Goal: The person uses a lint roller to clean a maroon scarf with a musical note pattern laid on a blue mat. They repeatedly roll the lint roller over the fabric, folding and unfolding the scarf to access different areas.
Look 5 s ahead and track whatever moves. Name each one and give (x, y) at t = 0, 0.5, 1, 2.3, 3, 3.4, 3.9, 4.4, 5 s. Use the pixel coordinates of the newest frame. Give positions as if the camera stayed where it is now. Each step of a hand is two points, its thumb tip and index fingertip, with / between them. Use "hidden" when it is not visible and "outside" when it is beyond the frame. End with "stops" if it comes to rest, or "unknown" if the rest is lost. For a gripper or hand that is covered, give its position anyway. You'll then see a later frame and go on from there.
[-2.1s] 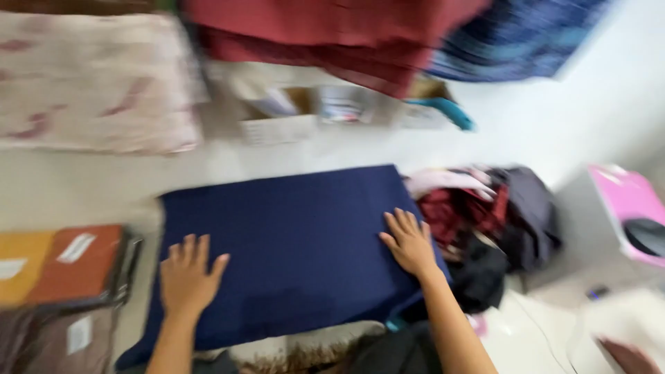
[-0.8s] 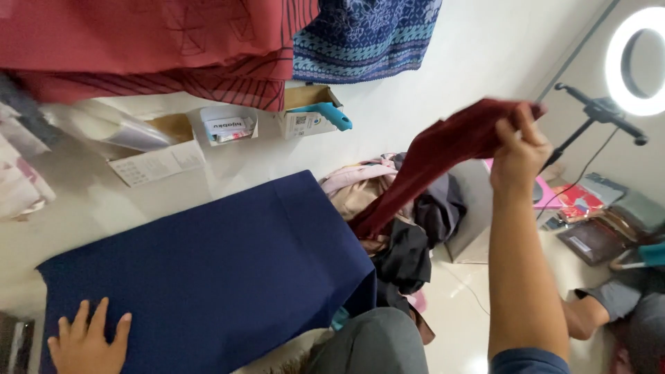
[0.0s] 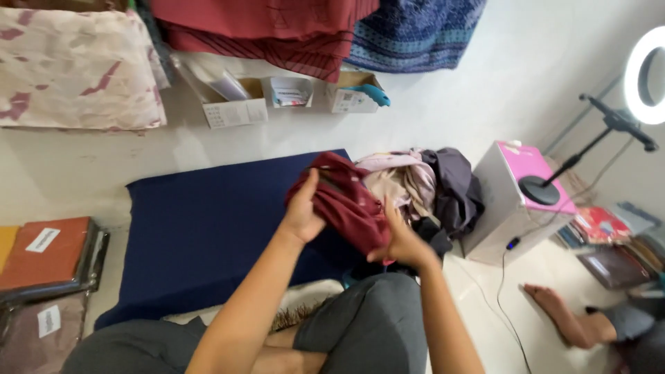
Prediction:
maroon scarf with musical note pattern: (348, 206) (344, 166) (265, 331) (266, 310) (256, 302) (245, 280) (279, 298) (234, 295) (257, 241)
left hand: (314, 168)/(339, 169) (252, 117)/(288, 107) (182, 223)/(171, 251) (111, 223)/(147, 206) (190, 249)/(213, 239) (134, 307)/(141, 271) (127, 267)/(122, 265) (34, 273)/(22, 260) (147, 185)/(142, 192)
right hand: (367, 264)/(384, 193) (453, 202)/(450, 196) (345, 227)/(352, 209) (316, 318)/(309, 296) (280, 219)/(273, 223) (333, 194)/(329, 182) (374, 197)/(374, 190) (409, 191)/(395, 186) (354, 187)/(358, 193)

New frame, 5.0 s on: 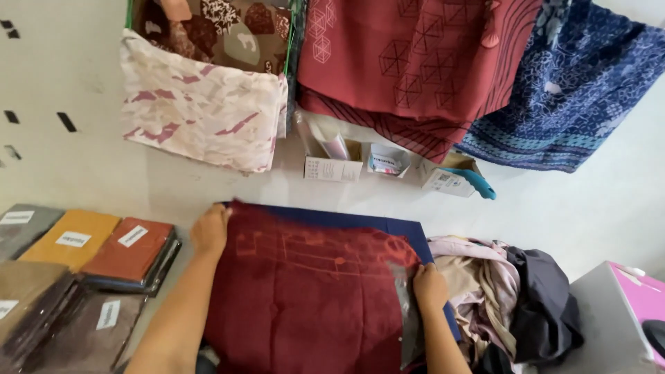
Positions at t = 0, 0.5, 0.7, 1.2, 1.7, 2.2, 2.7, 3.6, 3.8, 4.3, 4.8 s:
maroon scarf with musical note pattern: (312, 296) (309, 299) (304, 298) (308, 291) (320, 319) (325, 348) (325, 354) (324, 327) (321, 315) stops
blue-handled lint roller: (471, 179) (471, 179) (471, 179) (471, 179) (471, 179) (471, 179) (471, 179) (471, 179) (471, 179) (471, 179) (483, 213)
left hand: (228, 209)/(222, 214) (226, 224)/(218, 224) (224, 216)/(219, 216) (236, 211)/(231, 209) (202, 316)/(193, 341) (219, 339)/(198, 354) (196, 312)/(186, 316) (262, 292)/(258, 273) (249, 290)/(243, 268) (207, 269)/(205, 259) (223, 285)/(223, 276)
right hand: (423, 264)/(425, 271) (404, 250)/(411, 252) (403, 239)/(408, 240) (411, 234)/(420, 233) (443, 325)/(441, 346) (434, 350)/(440, 358) (445, 331)/(443, 327) (357, 305)/(359, 286) (377, 303)/(382, 281) (488, 185)/(503, 176) (490, 258)/(498, 244)

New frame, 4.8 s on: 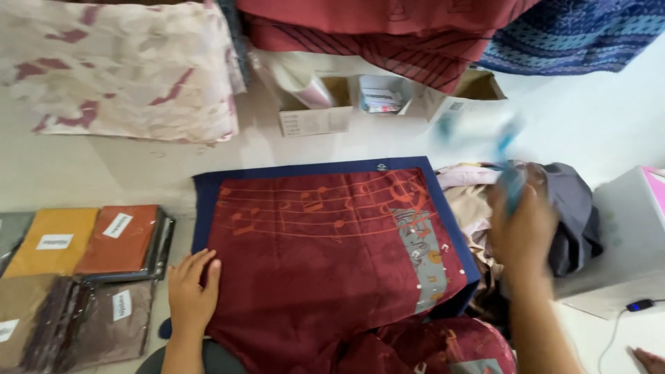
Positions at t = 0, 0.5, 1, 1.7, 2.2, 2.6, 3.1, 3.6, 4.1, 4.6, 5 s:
blue-handled lint roller: (494, 145) (375, 217) (368, 208) (349, 219) (310, 212) (389, 261) (228, 190) (388, 282) (345, 169) (413, 292) (403, 171)
left hand: (216, 264)/(215, 253) (249, 268)/(238, 245) (251, 263)/(239, 244) (231, 270)/(222, 252) (234, 269)/(226, 251) (221, 284)/(221, 276) (216, 284)/(219, 278) (224, 276)/(223, 271) (262, 245)/(247, 224) stops
right hand: (502, 196)/(511, 179) (387, 244)/(388, 221) (383, 232)/(379, 210) (377, 232)/(361, 210) (326, 231)/(325, 208) (414, 274)/(401, 249) (248, 207)/(240, 187) (403, 323)/(399, 288) (349, 197)/(355, 176) (422, 329)/(429, 298) (406, 195)/(413, 180)

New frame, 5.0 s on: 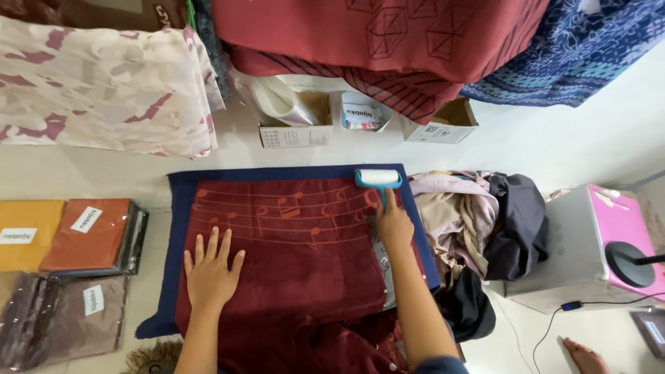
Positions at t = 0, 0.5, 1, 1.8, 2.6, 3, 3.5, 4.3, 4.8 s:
maroon scarf with musical note pattern: (301, 275) (301, 275) (301, 275) (301, 275) (315, 290) (314, 295) (313, 283) (302, 234) (298, 252)
blue-handled lint roller: (379, 182) (414, 296) (389, 183) (449, 123) (457, 131) stops
left hand: (243, 252)/(228, 230) (243, 251)/(229, 230) (240, 254)/(225, 231) (240, 252)/(222, 231) (205, 339)/(183, 334) (195, 343)/(189, 330) (149, 236)/(154, 231) (201, 174)/(195, 183) (177, 210)/(165, 214)
right hand: (380, 207)/(388, 191) (419, 334)/(427, 304) (389, 205)/(395, 189) (453, 132)/(459, 118) (408, 301)/(413, 298) (405, 309)/(404, 306) (457, 220)/(464, 206) (398, 168)/(400, 167) (416, 212)/(421, 223)

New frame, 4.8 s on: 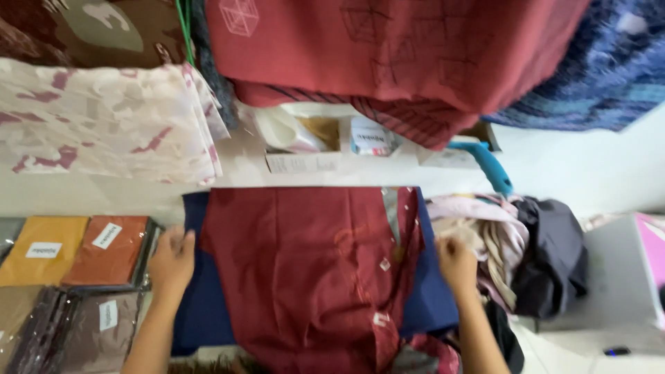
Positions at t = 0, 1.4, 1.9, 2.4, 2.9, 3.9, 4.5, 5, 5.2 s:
maroon scarf with musical note pattern: (312, 275) (321, 287) (312, 275) (319, 277) stops
blue-handled lint roller: (485, 161) (485, 161) (485, 161) (485, 161) (485, 161) (227, 269) (309, 325) (240, 201) (247, 212)
left hand: (192, 230)/(182, 233) (188, 320)/(187, 317) (176, 326)/(171, 316) (243, 271)/(236, 250) (217, 270)/(204, 253) (165, 314)/(172, 298) (225, 287)/(220, 271) (236, 284)/(220, 266) (237, 285)/(220, 266)
right hand: (438, 237)/(444, 249) (443, 292)/(446, 298) (440, 301)/(450, 298) (360, 269)/(365, 246) (515, 185)/(511, 190) (244, 289)/(239, 271) (324, 349)/(319, 329) (249, 222)/(249, 206) (256, 233)/(255, 217)

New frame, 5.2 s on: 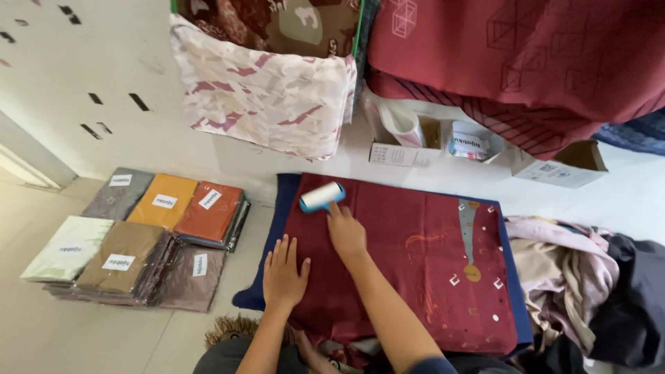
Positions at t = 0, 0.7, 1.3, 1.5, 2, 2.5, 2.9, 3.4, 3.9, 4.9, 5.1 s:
blue-handled lint roller: (324, 199) (376, 226) (402, 306) (424, 319) (400, 198) (458, 332) (441, 204) (475, 337) (473, 220) (535, 278) (577, 177)
right hand: (330, 219)/(331, 205) (378, 248)/(384, 232) (406, 338)/(414, 314) (427, 353)/(437, 328) (401, 219)/(408, 202) (465, 369)/(471, 343) (440, 228)/(448, 209) outside/(491, 348) (475, 246)/(480, 225) (544, 316)/(557, 293) (579, 217)/(600, 191)

